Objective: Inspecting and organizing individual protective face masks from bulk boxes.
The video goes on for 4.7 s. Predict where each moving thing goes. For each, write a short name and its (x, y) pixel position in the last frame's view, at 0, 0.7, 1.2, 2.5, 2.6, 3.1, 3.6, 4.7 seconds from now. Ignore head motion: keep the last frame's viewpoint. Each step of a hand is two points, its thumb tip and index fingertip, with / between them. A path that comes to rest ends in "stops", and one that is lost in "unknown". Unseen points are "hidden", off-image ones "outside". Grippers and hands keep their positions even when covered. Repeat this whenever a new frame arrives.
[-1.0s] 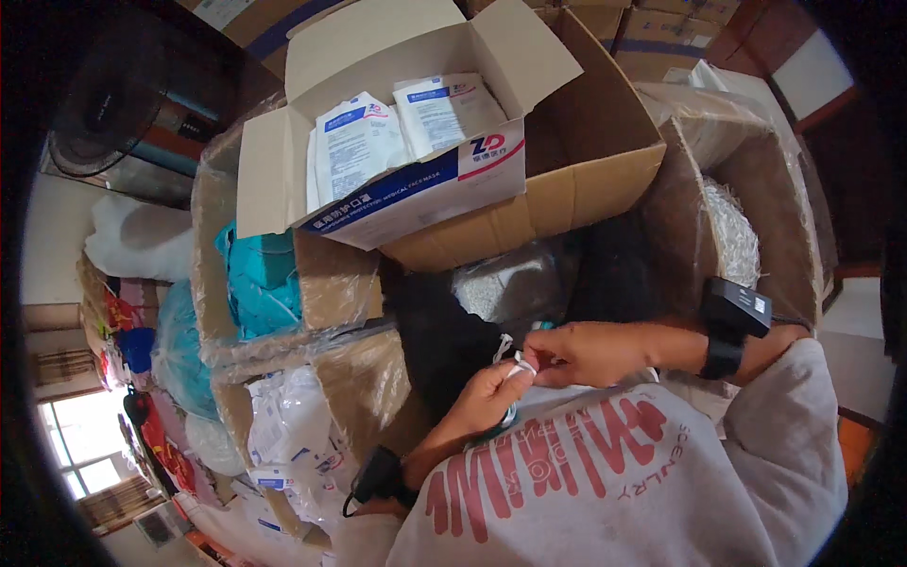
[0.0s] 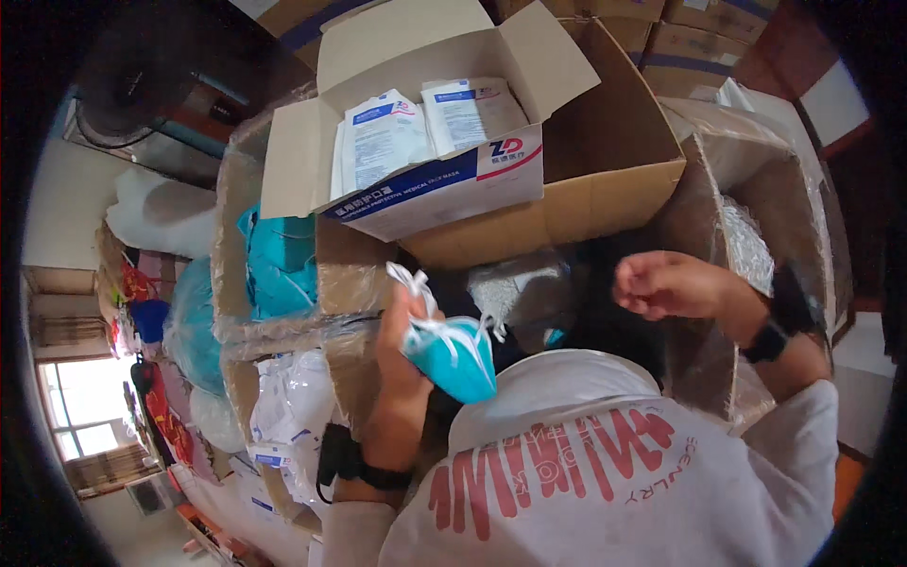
teal face masks with white straps: (451, 357) (378, 382) (344, 386) (446, 400) (447, 401) (460, 397) (515, 371) (525, 371)
left hand: (400, 294)/(418, 317) (301, 279)/(311, 321) (269, 297)/(290, 324) (444, 345)/(448, 338) (434, 343)/(441, 339) (475, 353)/(465, 319) (538, 401)/(531, 398) (553, 397)/(549, 388)
right hand: (630, 275)/(628, 291) (473, 323)/(487, 302) (453, 354)/(449, 356) (482, 355)/(487, 351) (484, 353)/(491, 346) (486, 350)/(493, 348) (545, 380)/(574, 392) (565, 385)/(577, 393)

